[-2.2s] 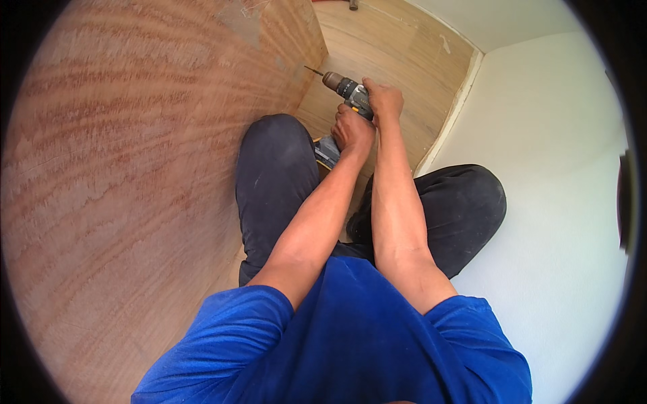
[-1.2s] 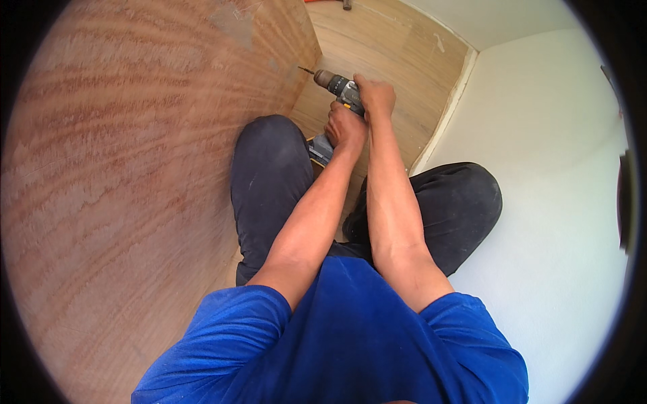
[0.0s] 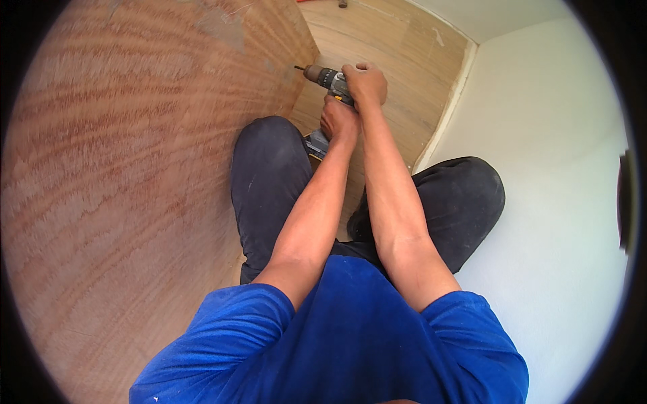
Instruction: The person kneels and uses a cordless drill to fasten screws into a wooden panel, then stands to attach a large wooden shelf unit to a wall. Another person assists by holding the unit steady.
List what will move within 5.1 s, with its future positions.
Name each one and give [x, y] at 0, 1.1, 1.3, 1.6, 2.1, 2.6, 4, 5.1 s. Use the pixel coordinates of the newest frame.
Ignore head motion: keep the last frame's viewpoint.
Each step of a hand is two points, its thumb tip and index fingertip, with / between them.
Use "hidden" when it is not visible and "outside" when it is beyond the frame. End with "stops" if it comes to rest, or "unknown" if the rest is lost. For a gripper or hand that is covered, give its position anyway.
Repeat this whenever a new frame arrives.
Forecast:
gray and yellow cordless drill: [340, 87] [386, 149] [401, 93] [436, 134] [415, 242] hidden [290, 378] outside
left hand: [357, 97]/[336, 100] [415, 103]/[402, 100] [427, 104]/[409, 118] [464, 163]/[443, 173] [449, 297]/[412, 318] unknown

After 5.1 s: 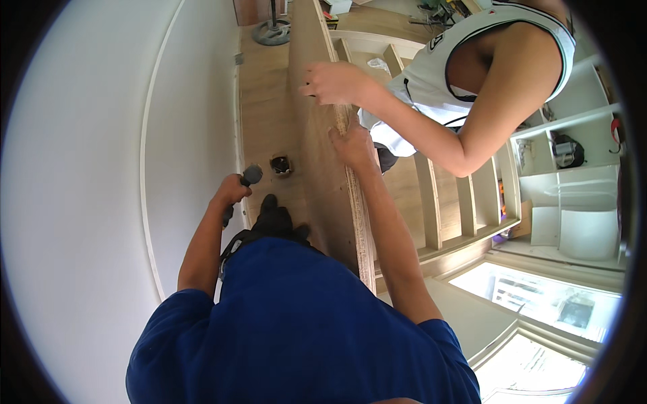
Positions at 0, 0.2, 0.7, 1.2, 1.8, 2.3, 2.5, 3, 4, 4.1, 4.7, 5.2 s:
gray and yellow cordless drill: [250, 178] [252, 173] [256, 184] [260, 177] [245, 184] [273, 165] [273, 161] [271, 148] [279, 155] [279, 154] [280, 158] [281, 166]
left hand: [248, 192]/[243, 190] [250, 188]/[244, 185] [256, 199]/[252, 196] [262, 192]/[258, 196] [248, 199]/[247, 199] [270, 182]/[269, 174] [272, 177]/[272, 172] [276, 165]/[285, 155] [280, 171]/[297, 169] [280, 171]/[297, 169] [288, 173]/[296, 164] [290, 179]/[299, 168]
right hand: [328, 130]/[353, 115] [329, 123]/[344, 110] [351, 138]/[351, 125] [345, 135]/[361, 118] [371, 112]/[349, 116] [332, 101]/[347, 71] [338, 116]/[348, 79] [341, 142]/[360, 101] [338, 119]/[359, 111] stops

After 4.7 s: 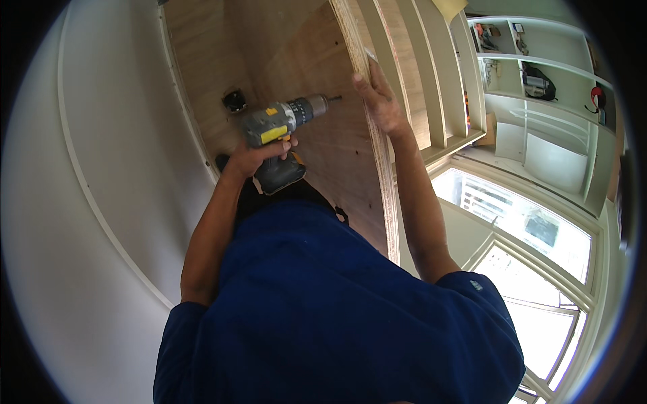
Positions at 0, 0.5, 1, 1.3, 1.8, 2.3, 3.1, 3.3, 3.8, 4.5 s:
gray and yellow cordless drill: [271, 126] [276, 136] [274, 130] [270, 129] [232, 106] [258, 83] [260, 90] [256, 86] [253, 86] [256, 76]
left hand: [289, 146]/[293, 129] [293, 153]/[299, 134] [286, 148]/[292, 134] [285, 150]/[291, 134] [247, 127]/[253, 105] [275, 108]/[286, 88] [273, 111]/[281, 90] [273, 110]/[283, 89] [270, 110]/[281, 88] [264, 99]/[275, 79]
right hand: [354, 72]/[363, 52] [352, 74]/[365, 52] [355, 88]/[351, 65] [354, 87]/[353, 64] [344, 100]/[376, 58] [338, 68]/[365, 40] [335, 65]/[359, 44] stops

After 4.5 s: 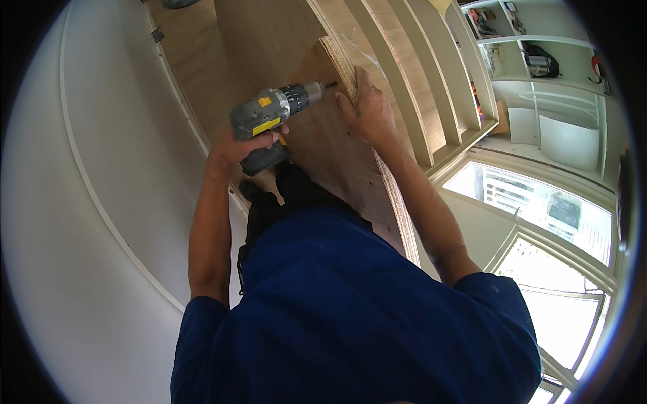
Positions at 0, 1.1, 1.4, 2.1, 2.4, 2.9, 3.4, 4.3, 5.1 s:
gray and yellow cordless drill: [262, 116] [219, 144] [235, 166] [265, 178] [272, 191] [312, 242] [319, 242] [324, 235] [322, 226]
left hand: [273, 137]/[281, 116] [230, 155]/[230, 153] [246, 176]/[244, 175] [274, 186]/[275, 186] [288, 204]/[286, 201] [327, 258]/[326, 239] [334, 258]/[334, 238] [335, 253]/[342, 235] [335, 242]/[338, 220]
right hand: [338, 95]/[358, 70] [333, 92]/[354, 64] [381, 206]/[404, 176] [379, 210]/[397, 174] [395, 226]/[416, 194] [385, 191]/[404, 165] [375, 140]/[398, 106] [385, 206]/[392, 188] [385, 209]/[401, 180]

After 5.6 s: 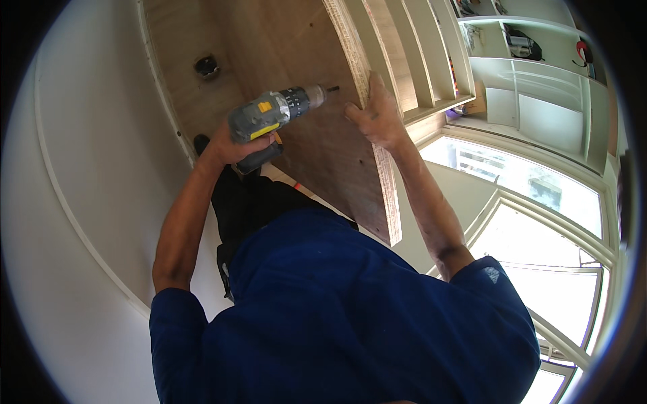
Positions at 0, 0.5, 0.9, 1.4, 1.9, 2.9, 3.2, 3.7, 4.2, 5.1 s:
gray and yellow cordless drill: [261, 120] [201, 134] [220, 142] [176, 148] [167, 148] [206, 136] [202, 138] [249, 124] [259, 112] [257, 107]
left hand: [270, 142]/[275, 125] [220, 151]/[222, 130] [241, 161]/[246, 136] [197, 158]/[190, 148] [185, 162]/[175, 159] [227, 145]/[231, 125] [223, 150]/[224, 132] [273, 143]/[274, 125] [282, 131]/[285, 114] [272, 125]/[274, 91]
right hand: [346, 106]/[366, 83] [343, 98]/[364, 81] [340, 101]/[358, 88] [345, 142]/[351, 104] [341, 143]/[341, 98] [356, 125]/[353, 88] [355, 118]/[351, 83] [354, 109]/[348, 79] [352, 102]/[347, 75] [354, 101]/[351, 81]

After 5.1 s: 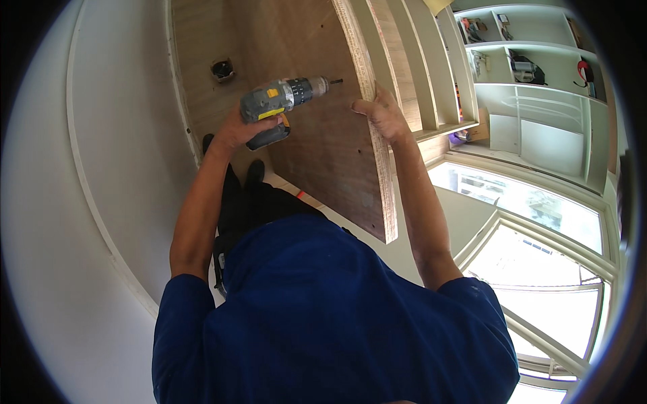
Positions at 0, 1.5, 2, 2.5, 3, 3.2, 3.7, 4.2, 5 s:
gray and yellow cordless drill: [268, 104] [263, 103] [265, 101] [271, 100] [270, 98] [265, 110] [238, 134] [210, 135] [204, 139]
left hand: [280, 121]/[285, 92] [281, 119]/[283, 97] [286, 122]/[279, 75] [275, 115]/[283, 65] [276, 115]/[286, 67] [267, 129]/[272, 80] [251, 152]/[239, 107] [225, 154]/[219, 127] [217, 161]/[212, 137]
right hand: [355, 104]/[354, 88] [352, 107]/[352, 93] [353, 105]/[353, 89] [355, 105]/[356, 86] [354, 106]/[356, 90] [353, 106]/[356, 86] [340, 98]/[356, 79] [362, 137]/[343, 105] [364, 126]/[340, 87]

